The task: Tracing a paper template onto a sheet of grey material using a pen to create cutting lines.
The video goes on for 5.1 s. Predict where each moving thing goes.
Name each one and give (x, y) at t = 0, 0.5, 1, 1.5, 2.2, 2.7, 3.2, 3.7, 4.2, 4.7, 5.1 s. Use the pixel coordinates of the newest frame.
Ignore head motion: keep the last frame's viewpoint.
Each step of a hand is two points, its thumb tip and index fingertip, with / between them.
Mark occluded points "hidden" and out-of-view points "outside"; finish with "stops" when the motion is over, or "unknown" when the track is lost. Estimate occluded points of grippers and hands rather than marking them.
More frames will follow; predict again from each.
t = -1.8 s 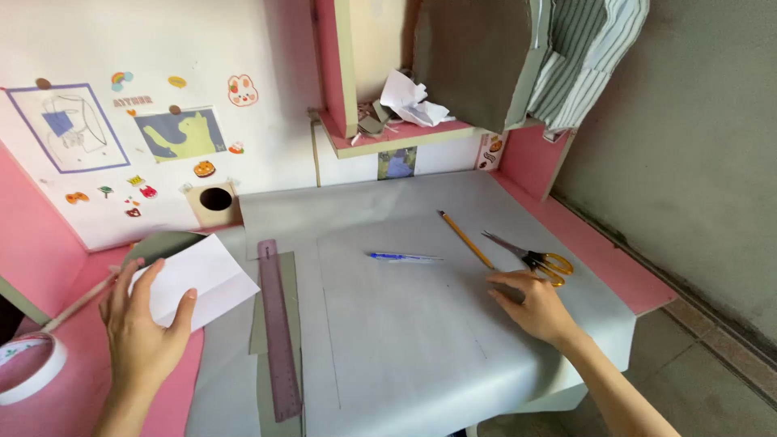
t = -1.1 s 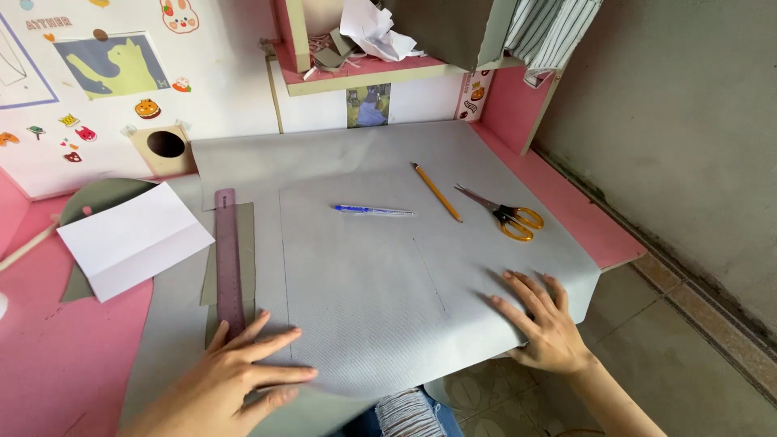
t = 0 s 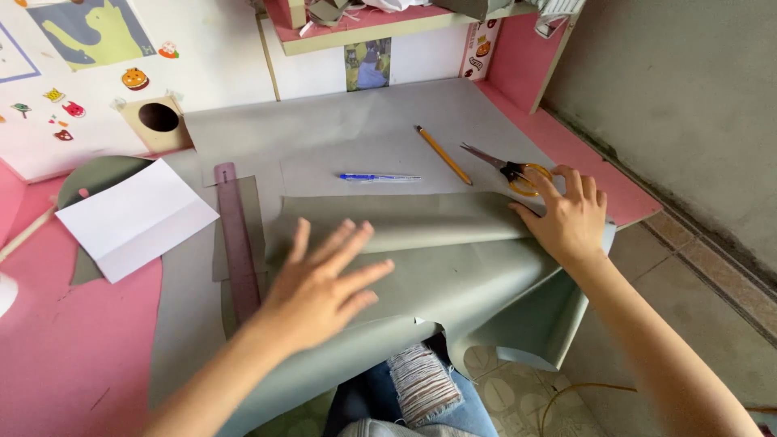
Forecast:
white paper template: (137, 218) (137, 218) (137, 218) (137, 218) (137, 218) (137, 218) (137, 218) (137, 218) (137, 218) (137, 218) (127, 206)
large grey material sheet: (388, 189) (393, 186) (398, 191) (408, 207) stops
blue ballpoint pen: (380, 177) (380, 177) (380, 177) (380, 177) (377, 164) (353, 174) (229, 210) (101, 270) (99, 276) (97, 260) (55, 305)
yellow pencil: (444, 155) (444, 155) (444, 155) (444, 155) (385, 161) (324, 180) (234, 209) (152, 247) (86, 277) outside (25, 312)
orange-handled scissors: (511, 171) (511, 171) (511, 171) (511, 170) (400, 170) (371, 181) (265, 234) (96, 282) (78, 301) (22, 344) (55, 320)
left hand: (372, 296)/(390, 270) (396, 302)/(406, 267) (361, 320)/(360, 290) (187, 227)/(198, 232) (207, 237)/(206, 258) (215, 234)/(221, 250) (233, 197)/(257, 205) (134, 277)/(82, 285) (104, 272)/(92, 265) (94, 264)/(78, 238) (238, 236)/(236, 205)
right hand: (518, 208)/(532, 172) (440, 267)/(427, 234) (498, 250)/(515, 217) (514, 184)/(515, 165) (376, 175)/(393, 162) (371, 190)/(373, 183) (266, 259)/(265, 181) (457, 198)/(469, 173) (461, 201)/(463, 177) (459, 202)/(464, 178) (466, 196)/(471, 176)

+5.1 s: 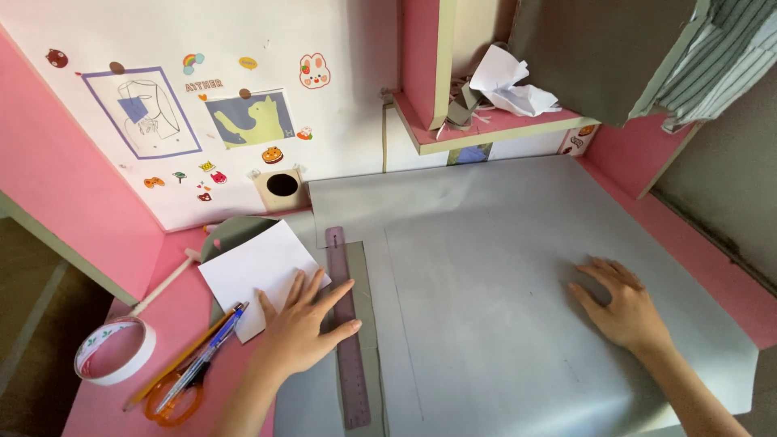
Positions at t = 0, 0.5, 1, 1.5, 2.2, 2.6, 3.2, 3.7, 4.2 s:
white paper template: (262, 278) (228, 282) (197, 291) (204, 299) stops
large grey material sheet: (516, 291) (516, 291) (516, 291) (516, 291) (502, 280) (503, 298) (506, 294) (512, 286) (512, 286)
translucent pink ruler: (346, 325) (274, 340) (243, 336) (242, 348) stops
left hand: (358, 321)/(353, 283) (314, 316)/(294, 305) (279, 291)/(267, 270) outside/(448, 430) (451, 347)/(447, 331) outside outside (374, 353)/(366, 320) (360, 331)/(353, 338)
right hand: (574, 291)/(579, 268) (577, 285)/(577, 267) (576, 281)/(579, 266) (578, 284)/(581, 272) (774, 367)/(764, 344) outside/(703, 373) (736, 362)/outside (578, 326)/(579, 283) (511, 297)/(512, 268)

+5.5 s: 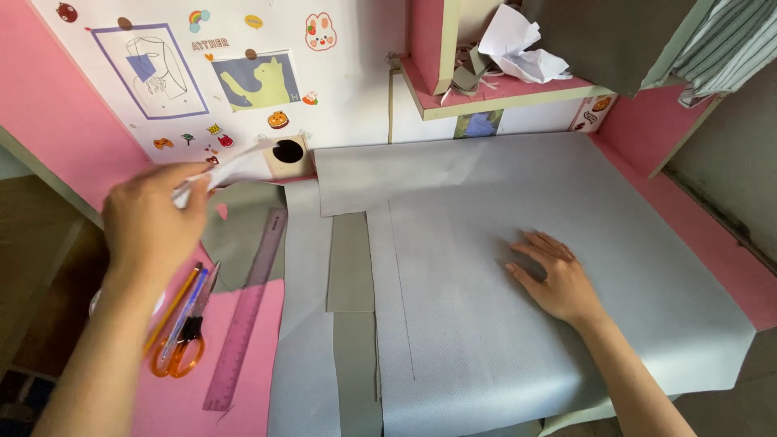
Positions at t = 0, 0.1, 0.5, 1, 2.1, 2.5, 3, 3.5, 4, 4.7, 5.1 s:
white paper template: (225, 172) (323, 182) (463, 328) (458, 320) (455, 316) stops
left hand: (200, 180)/(207, 169) (289, 215)/(303, 201) (469, 387)/(460, 374) (400, 301)/(405, 269) (413, 352)/(408, 271) (415, 351)/(408, 271) (416, 352)/(403, 262) (416, 352)/(403, 259) (417, 353)/(397, 253) (416, 353)/(402, 261) (415, 365)/(402, 264)
right hand: (512, 271)/(513, 246) (512, 267)/(512, 247) (508, 274)/(497, 260) (432, 359)/(415, 305) (427, 371)/(409, 301) stops

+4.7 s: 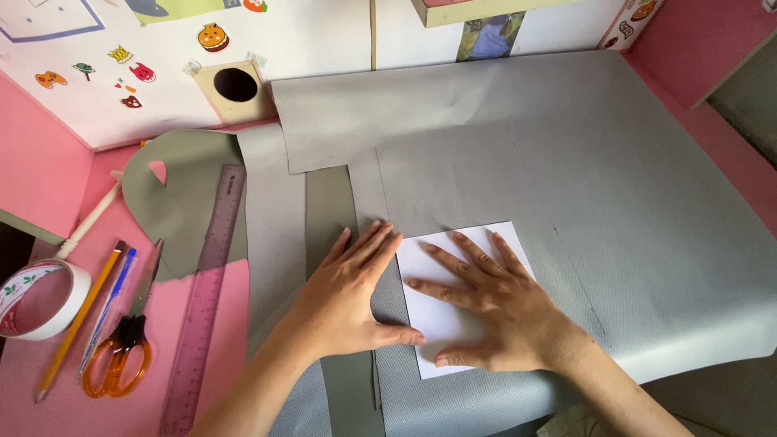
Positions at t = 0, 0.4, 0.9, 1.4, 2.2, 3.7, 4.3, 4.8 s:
blue ballpoint pen: (107, 312) (107, 312) (107, 312) (107, 312) (107, 312) (107, 312) (129, 277) (123, 278)
left hand: (422, 346)/(398, 231) (421, 359)/(398, 235) (421, 360)/(398, 236) (421, 359)/(398, 231) (422, 358)/(395, 231) (424, 377)/(414, 255) (409, 353)/(406, 256) (420, 372)/(410, 254)
right hand: (437, 364)/(411, 284) (436, 363)/(410, 283) (436, 363)/(410, 284) (436, 364)/(409, 285) (436, 363)/(410, 284) (455, 340)/(424, 253) (130, 331)/(125, 358) (55, 334)/(26, 344)

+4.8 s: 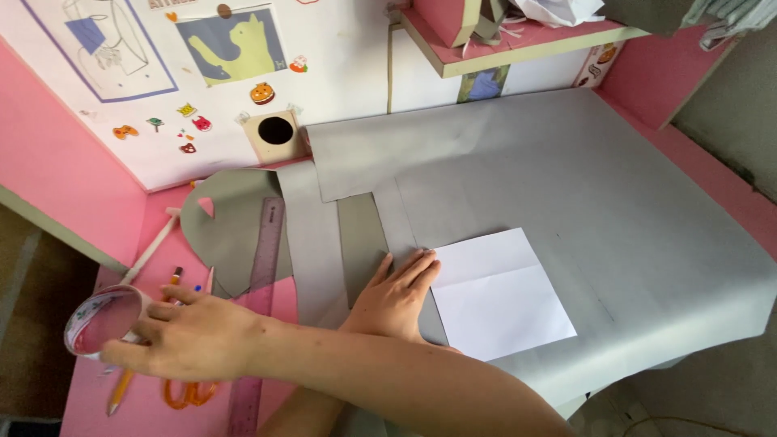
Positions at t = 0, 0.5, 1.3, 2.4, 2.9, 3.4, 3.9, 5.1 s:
blue ballpoint pen: (194, 291) (506, 272) (535, 322) (520, 336) (518, 338) (519, 342) (538, 306) (510, 337)
right hand: (142, 340)/(123, 347) (520, 269)/(508, 254) (491, 305)/(474, 329) (461, 344)/(492, 355) (458, 344)/(489, 356) (459, 346)/(493, 357) (456, 354)/(478, 346) (444, 348)/(483, 364)

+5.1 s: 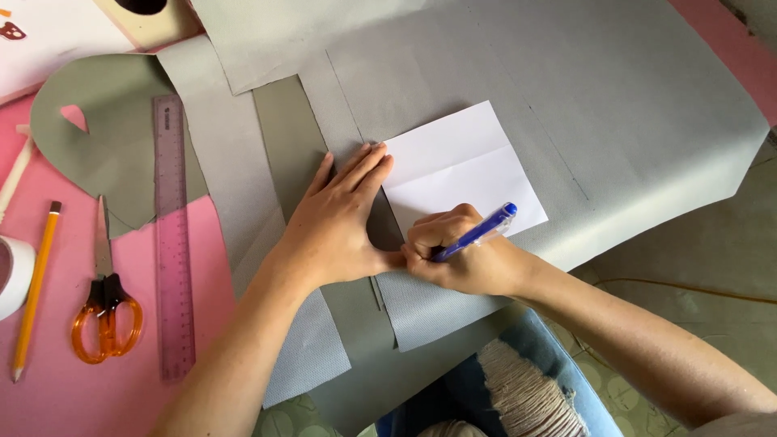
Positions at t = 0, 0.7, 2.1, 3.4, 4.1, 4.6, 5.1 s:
white paper template: (461, 185) (461, 185) (461, 185) (461, 185) (437, 90) (404, 64) (403, 60)
blue ballpoint pen: (471, 235) (474, 241) (407, 93) (429, 93) (430, 107) (392, 99) (393, 99)
left hand: (413, 266)/(387, 161) (415, 267)/(388, 161) (427, 268)/(384, 155) (425, 268)/(382, 153) (430, 271)/(353, 142) (397, 207)/(362, 144) (340, 126)/(334, 52)
right hand: (396, 257)/(442, 269) (396, 258)/(440, 268) (355, 124)/(390, 126) (350, 97)/(370, 119) (389, 121)/(375, 74) (352, 126)/(335, 64) (346, 126)/(336, 61)

